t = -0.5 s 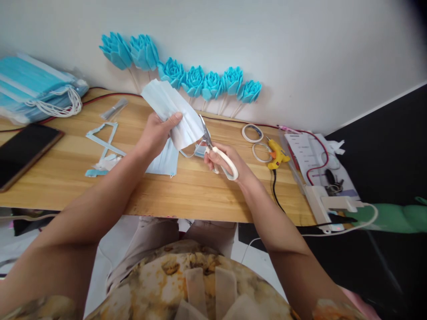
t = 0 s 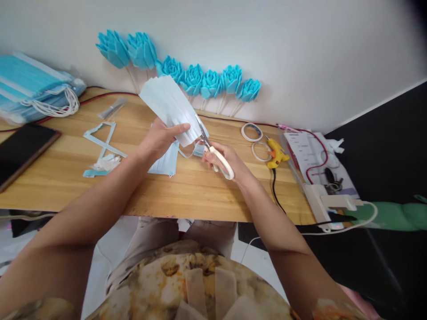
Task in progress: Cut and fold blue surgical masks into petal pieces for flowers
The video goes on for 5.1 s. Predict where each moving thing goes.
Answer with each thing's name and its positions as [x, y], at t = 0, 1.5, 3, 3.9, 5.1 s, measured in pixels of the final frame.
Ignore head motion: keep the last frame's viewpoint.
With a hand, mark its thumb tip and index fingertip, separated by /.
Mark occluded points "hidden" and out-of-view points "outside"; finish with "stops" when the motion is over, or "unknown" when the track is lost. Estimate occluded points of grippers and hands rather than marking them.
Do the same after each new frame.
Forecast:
pleated surgical mask: [171, 108] [170, 108] [175, 110] [173, 112] [178, 118]
left hand: [192, 126]/[188, 116] [192, 127]/[187, 116] [193, 125]/[189, 118] [183, 113]/[179, 113] [197, 130]/[191, 123]
right hand: [200, 154]/[195, 148] [198, 156]/[197, 153] [199, 154]/[200, 155] [196, 158]/[195, 154] [197, 156]/[203, 157]

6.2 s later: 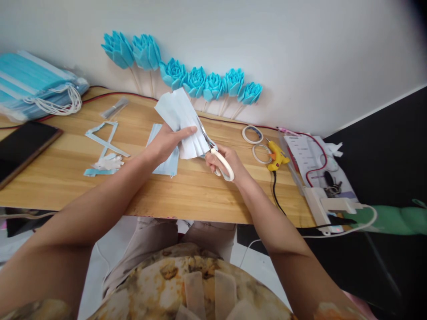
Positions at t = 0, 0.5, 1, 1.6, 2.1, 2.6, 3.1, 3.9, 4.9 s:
pleated surgical mask: [182, 120] [182, 119] [181, 119] [186, 126] [188, 127] [188, 126] [187, 126] [190, 136] [192, 138]
left hand: [197, 128]/[191, 122] [196, 127]/[192, 120] [195, 124]/[192, 117] [200, 132]/[195, 125] [202, 134]/[198, 127] [201, 133]/[197, 126] [202, 133]/[198, 126] [200, 131]/[196, 132] [203, 132]/[199, 134]

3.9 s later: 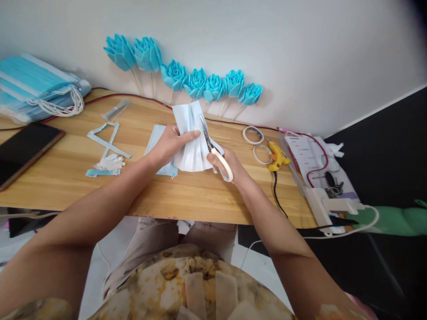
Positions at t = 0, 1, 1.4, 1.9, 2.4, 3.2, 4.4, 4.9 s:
pleated surgical mask: [191, 137] [192, 139] [193, 139] [193, 139] [190, 142] [194, 149] [195, 149] [193, 153]

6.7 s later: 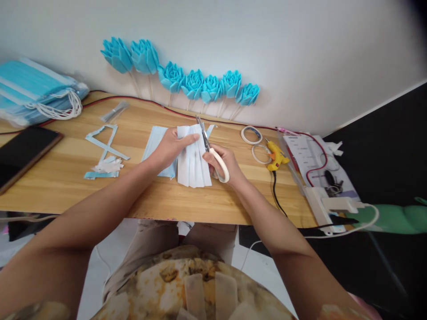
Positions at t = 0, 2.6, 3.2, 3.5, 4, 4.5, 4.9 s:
white-handled scissors: [212, 153] [235, 141] [231, 140] [236, 137] stops
pleated surgical mask: [193, 156] [219, 138] [217, 140] [222, 136] stops
long mask edge strip: [210, 130] [10, 47] [106, 138] [102, 150] [76, 184] stops
left hand: [201, 136]/[195, 141] outside [117, 152]/[119, 136] [117, 160]/[121, 149] [159, 160]/[162, 158] [166, 157]/[168, 155] [166, 161]/[169, 155]
right hand: [199, 155]/[208, 161] [225, 140]/[223, 139] [224, 142]/[221, 137] [227, 139]/[223, 135] [225, 137]/[225, 140] [225, 136]/[225, 141] [227, 136]/[228, 139]

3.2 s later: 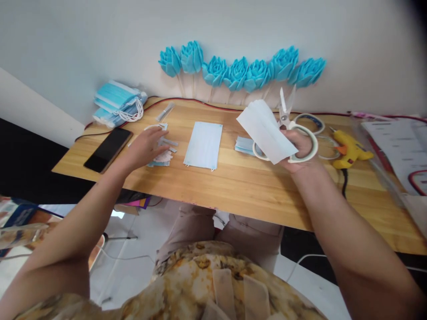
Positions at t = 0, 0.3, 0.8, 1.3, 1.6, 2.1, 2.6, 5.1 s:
white-handled scissors: [286, 129] [292, 125] [288, 127] [285, 126] [289, 127] [285, 129] [287, 128] [293, 124]
pleated surgical mask: [266, 131] [271, 126] [268, 127] [265, 127] [268, 126] [266, 129] [267, 128] [238, 116]
long mask edge strip: [160, 135] [157, 145] [144, 170] stops
left hand: [168, 146]/[168, 133] [168, 153]/[170, 144] [201, 154]/[203, 151] [207, 151]/[208, 149] [207, 154]/[209, 149] [188, 124]/[193, 120] [173, 116]/[166, 111] [233, 108]/[231, 113]
right hand: [275, 132]/[271, 126] [279, 129]/[273, 125] [275, 126]/[274, 130] [275, 126]/[273, 132] [277, 126]/[277, 130] [275, 130]/[275, 130] [275, 129]/[275, 131] [281, 128]/[285, 115]

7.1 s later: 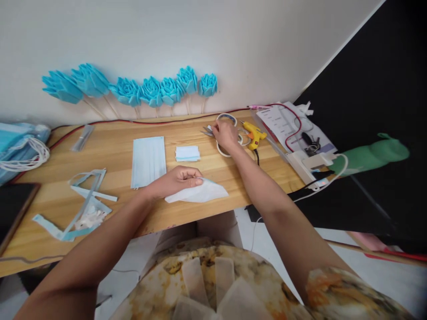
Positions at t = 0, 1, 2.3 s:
pleated surgical mask: [197, 191] [170, 234] [159, 179]
small mask scrap: [210, 128] [89, 184] hidden
left hand: [206, 184]/[199, 188] [165, 223]/[170, 212] [146, 166]/[147, 176]
right hand: [212, 126]/[213, 129] [100, 177]/[100, 182] unknown

